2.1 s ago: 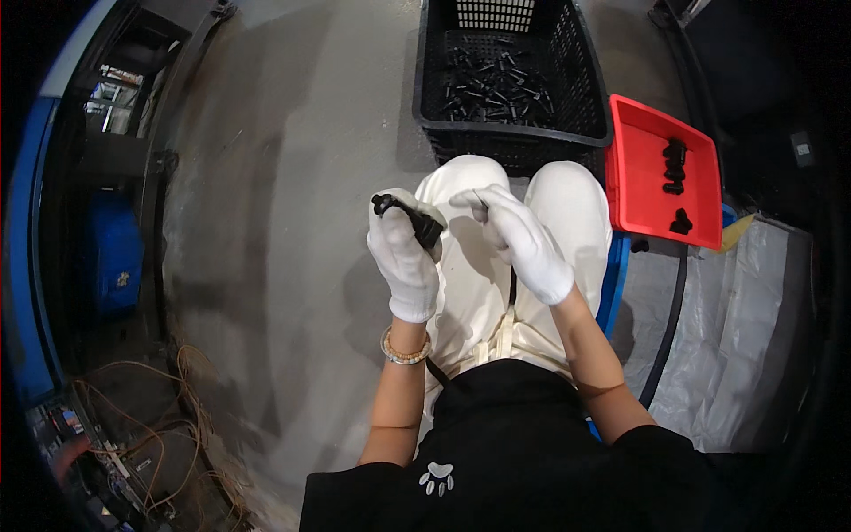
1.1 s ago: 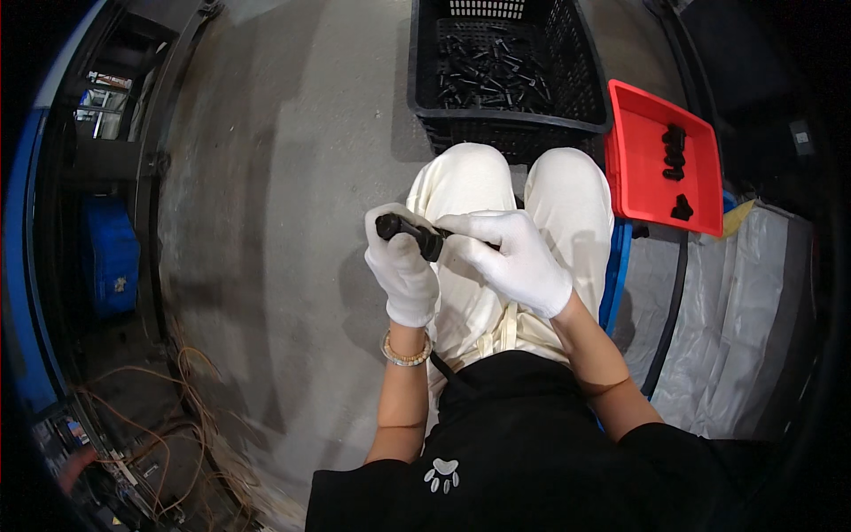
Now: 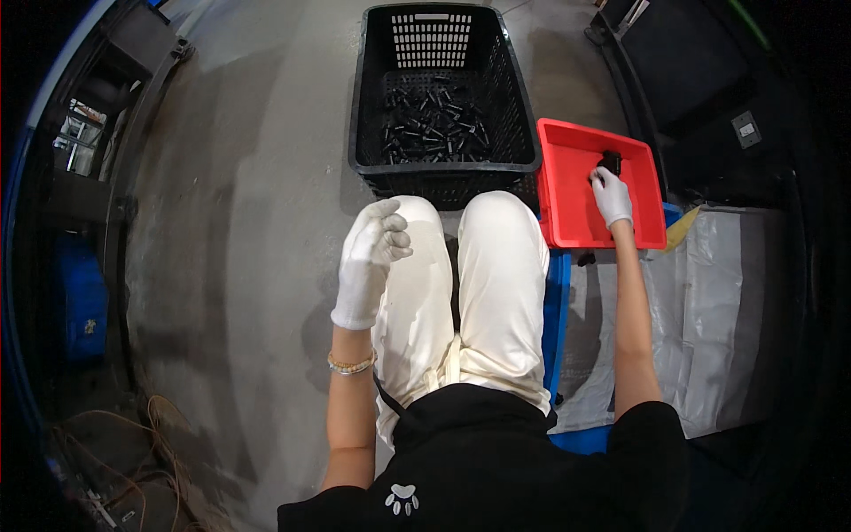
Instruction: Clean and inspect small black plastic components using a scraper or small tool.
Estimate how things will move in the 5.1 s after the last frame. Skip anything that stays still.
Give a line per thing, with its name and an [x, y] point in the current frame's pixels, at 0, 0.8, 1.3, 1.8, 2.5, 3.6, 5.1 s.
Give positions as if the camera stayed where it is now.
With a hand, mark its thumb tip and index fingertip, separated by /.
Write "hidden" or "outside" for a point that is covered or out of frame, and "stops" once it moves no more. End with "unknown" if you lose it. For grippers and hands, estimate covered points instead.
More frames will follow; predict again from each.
small red-handled scraper: hidden hidden [430, 252] [436, 248] [651, 241] hidden hidden
black plastic component: [594, 177] [399, 226] [388, 228] [399, 234] hidden hidden hidden
black plastic component: [615, 222] [615, 222] [615, 222] [615, 222] [617, 222] [407, 228] hidden
left hand: [372, 218]/[392, 203] [414, 205]/[422, 224] [392, 217]/[408, 222] [400, 231]/[403, 223] [386, 185]/[414, 171] [413, 224]/[416, 217] [373, 148]/[416, 140]
right hand: [594, 180]/[592, 171] [474, 238]/[449, 211] [443, 265]/[429, 228] [444, 260]/[430, 236] [620, 212]/[622, 210] [464, 249]/[449, 220] [543, 189]/[545, 180]

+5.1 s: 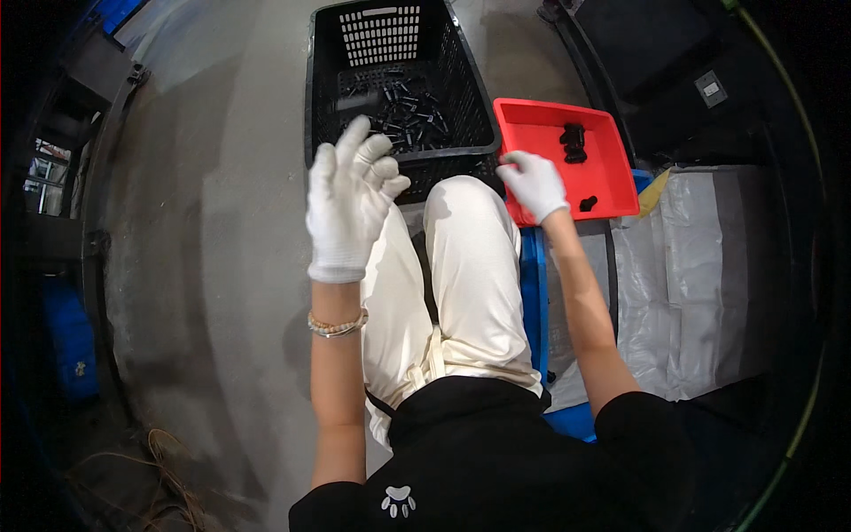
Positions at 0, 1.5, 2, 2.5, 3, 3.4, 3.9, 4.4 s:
small red-handled scraper: hidden [492, 200] [452, 217] [410, 237] [440, 219] [460, 207] hidden hidden
black plastic component: [588, 203] [422, 209] [370, 222] [364, 222] [371, 229] [383, 214] hidden hidden
left hand: [326, 145]/[371, 132] [423, 198]/[420, 201] [368, 215]/[370, 205] [362, 211]/[354, 202] [379, 222]/[362, 209] [366, 200]/[369, 193] [334, 165]/[355, 146] [356, 200]/[371, 186]
right hand: [511, 169]/[512, 160] [457, 210]/[437, 194] [447, 230]/[428, 209] [421, 250]/[410, 219] [422, 236]/[416, 214] [444, 208]/[437, 172] [541, 144]/[543, 135] [572, 169]/[576, 162]

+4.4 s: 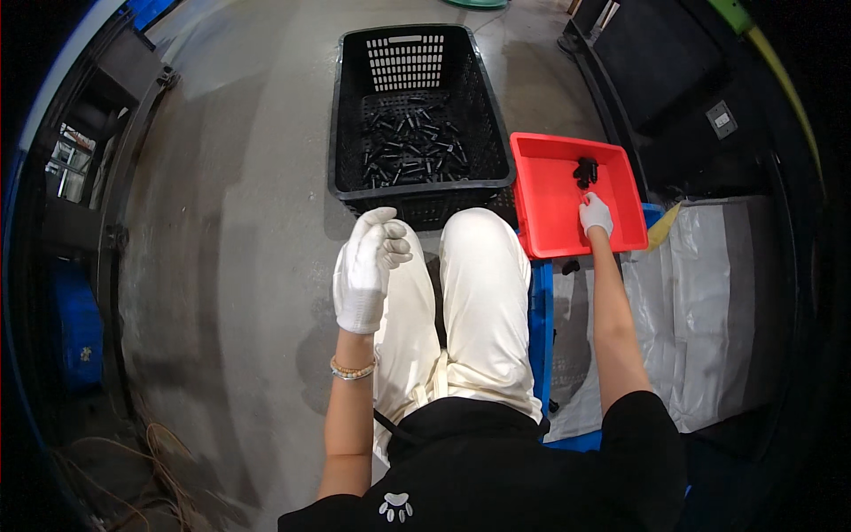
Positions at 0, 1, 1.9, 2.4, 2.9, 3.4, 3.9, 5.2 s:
small red-handled scraper: hidden [470, 233] [418, 270] [416, 269] hidden hidden hidden [414, 279]
black plastic component: [584, 184] [415, 252] [382, 251] [383, 250] [377, 192] hidden hidden hidden
black plastic component: hidden [574, 174] [574, 174] [574, 174] [574, 174] [589, 174] [548, 173] [383, 256]
left hand: [378, 224]/[393, 212] [415, 242]/[434, 253] [381, 233]/[398, 241] [381, 233]/[387, 237] [367, 190]/[385, 192] [361, 230]/[382, 214] [419, 241]/[435, 231] [367, 256]/[379, 258]
right hand: [585, 204]/[589, 197] [439, 246]/[426, 223] [431, 282]/[416, 246] [426, 279]/[411, 251] [464, 240]/[452, 227] [582, 184]/[585, 175] [549, 179]/[541, 155] [426, 288]/[408, 264]

